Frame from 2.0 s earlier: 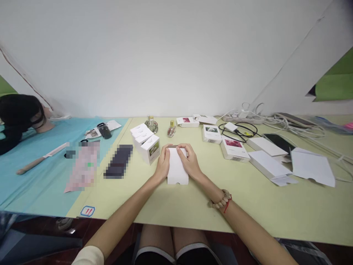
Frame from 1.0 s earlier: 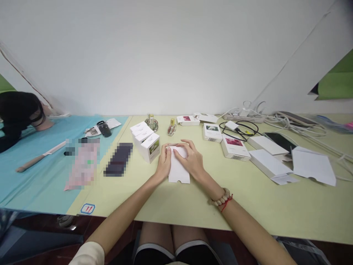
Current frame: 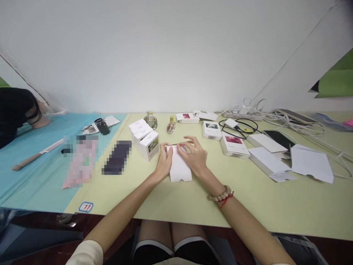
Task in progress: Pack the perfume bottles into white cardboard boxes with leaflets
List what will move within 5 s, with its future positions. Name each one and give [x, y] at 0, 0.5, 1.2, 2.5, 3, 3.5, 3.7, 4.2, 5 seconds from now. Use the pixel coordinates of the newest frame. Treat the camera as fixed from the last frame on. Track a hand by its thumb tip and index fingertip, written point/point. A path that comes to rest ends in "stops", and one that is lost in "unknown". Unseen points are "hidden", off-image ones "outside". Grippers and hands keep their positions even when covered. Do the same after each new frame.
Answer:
white cardboard box liner: [180, 164] [178, 164] [179, 168] [178, 166] [174, 160] [172, 158] [177, 164] [206, 136] [221, 136]
white perfume box with red picture: [235, 145] [235, 145] [235, 145] [206, 141] [194, 142] [178, 142] [170, 143] [171, 146] [178, 149]
left hand: [172, 148]/[170, 146] [173, 148]/[173, 143] [176, 150]/[177, 147] [173, 150]/[172, 150] [171, 146]/[172, 145] [167, 145]/[168, 145] [170, 146]/[176, 147] [182, 161]/[182, 154] [179, 155]/[176, 146]
right hand: [180, 146]/[179, 147] [179, 145]/[178, 147] [180, 145]/[178, 146] [197, 145]/[209, 141] [185, 145]/[181, 146] [170, 169]/[176, 141] [173, 162]/[180, 144] [199, 136]/[210, 129] [217, 133]/[217, 133]

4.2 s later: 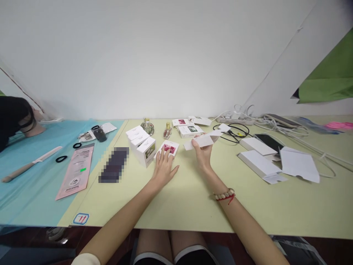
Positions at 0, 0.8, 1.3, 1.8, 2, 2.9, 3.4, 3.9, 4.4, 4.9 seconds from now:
white cardboard box liner: [201, 141] [214, 141] [193, 143] [206, 137] [205, 135] [191, 134] [183, 138] [184, 141] [182, 145] [183, 145]
white perfume box with red picture: [167, 152] [174, 155] [179, 169] [175, 165] [177, 166] [176, 173] [175, 172] [172, 166] [173, 164] [174, 162]
left hand: [178, 166]/[178, 160] [176, 160]/[173, 152] [178, 163]/[173, 155] [173, 155]/[174, 152] [173, 154]/[171, 149] [180, 162]/[177, 158] [182, 163]/[169, 147] [179, 162]/[165, 149] [177, 162]/[163, 150] [174, 159]/[163, 148]
right hand: [193, 141]/[204, 135] [211, 137]/[210, 138] [195, 138]/[186, 141] [218, 134]/[200, 134] [213, 134]/[200, 135] [192, 140]/[193, 132] [187, 144]/[189, 134] [189, 145]/[188, 136] [187, 146]/[187, 138] [185, 148]/[186, 141]

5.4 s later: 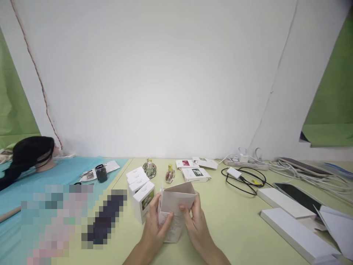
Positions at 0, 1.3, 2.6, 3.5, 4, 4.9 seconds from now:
white perfume box with red picture: [173, 230] [177, 225] [176, 222] [179, 223] [178, 228] [174, 255]
left hand: [167, 212]/[160, 194] [169, 209]/[161, 192] [173, 211]/[161, 192] [173, 214]/[175, 208] [183, 232]/[172, 212] [179, 214]/[193, 259]
right hand: [180, 204]/[183, 191] [175, 191]/[168, 190] [175, 197]/[178, 195] [176, 201]/[178, 201] [173, 212]/[176, 205] [174, 181]/[171, 163]

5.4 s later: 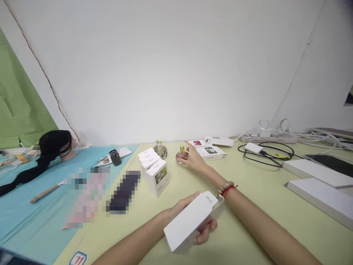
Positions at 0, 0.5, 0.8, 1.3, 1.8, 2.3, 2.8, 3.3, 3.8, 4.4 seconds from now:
white perfume box with red picture: [192, 222] [193, 213] [190, 198] [188, 194] [191, 187] [188, 183] stops
pink perfume bottle with gold cap: [182, 156] [185, 161] [183, 163] [208, 168] [186, 171] [184, 175] [184, 174] [185, 175] [185, 176] hidden
left hand: [195, 189]/[214, 225] [191, 182]/[195, 193] [178, 178]/[181, 184] [182, 181]/[179, 175] [183, 185]/[177, 180] [181, 182]/[175, 174] [181, 181]/[174, 168] [182, 181]/[174, 165] [183, 182]/[175, 165] [183, 182]/[179, 167]
right hand: [180, 159]/[185, 142] [185, 159]/[182, 150] [183, 166]/[181, 156] [206, 167]/[198, 156] [184, 168]/[180, 155] [188, 174]/[186, 176] [193, 162]/[189, 165] [191, 160]/[190, 162] [195, 169]/[191, 169] [201, 174]/[193, 173]

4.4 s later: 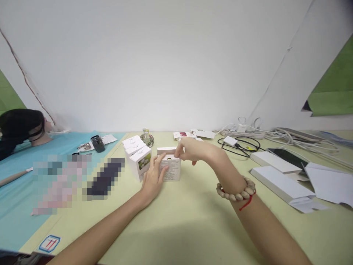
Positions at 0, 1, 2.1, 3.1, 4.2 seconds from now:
left hand: [165, 167]/[163, 154] [164, 166]/[166, 160] [166, 171]/[169, 158] [165, 171]/[170, 159] [167, 175]/[169, 159]
right hand: [183, 160]/[175, 159] [180, 151]/[176, 137] [174, 151]/[175, 159] [175, 160]/[170, 160] [180, 165]/[171, 157]

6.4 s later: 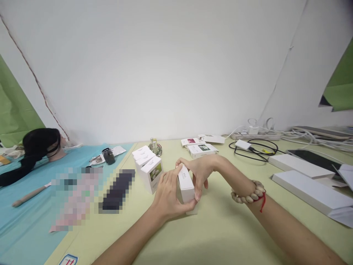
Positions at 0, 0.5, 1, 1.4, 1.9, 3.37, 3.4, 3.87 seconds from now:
white perfume box with red picture: [186, 189] [182, 184] [166, 174] [161, 176] [159, 179] stops
white perfume box with green picture: [202, 150] [202, 150] [202, 150] [199, 150] [200, 152] [230, 148] stops
white cardboard box liner: [346, 176] [346, 176] [346, 176] [346, 176] [346, 176] [346, 176] [346, 176] outside
left hand: [195, 200]/[183, 166] [186, 195]/[178, 165] [173, 179]/[175, 165] [166, 178]/[172, 165] [198, 207]/[207, 198] [191, 192]/[199, 194] stops
right hand: [202, 203]/[176, 172] [196, 196]/[187, 183] [173, 195]/[166, 174] [203, 159]/[193, 152] [196, 161]/[196, 148] [306, 155]/[330, 152] [311, 155]/[337, 151] outside

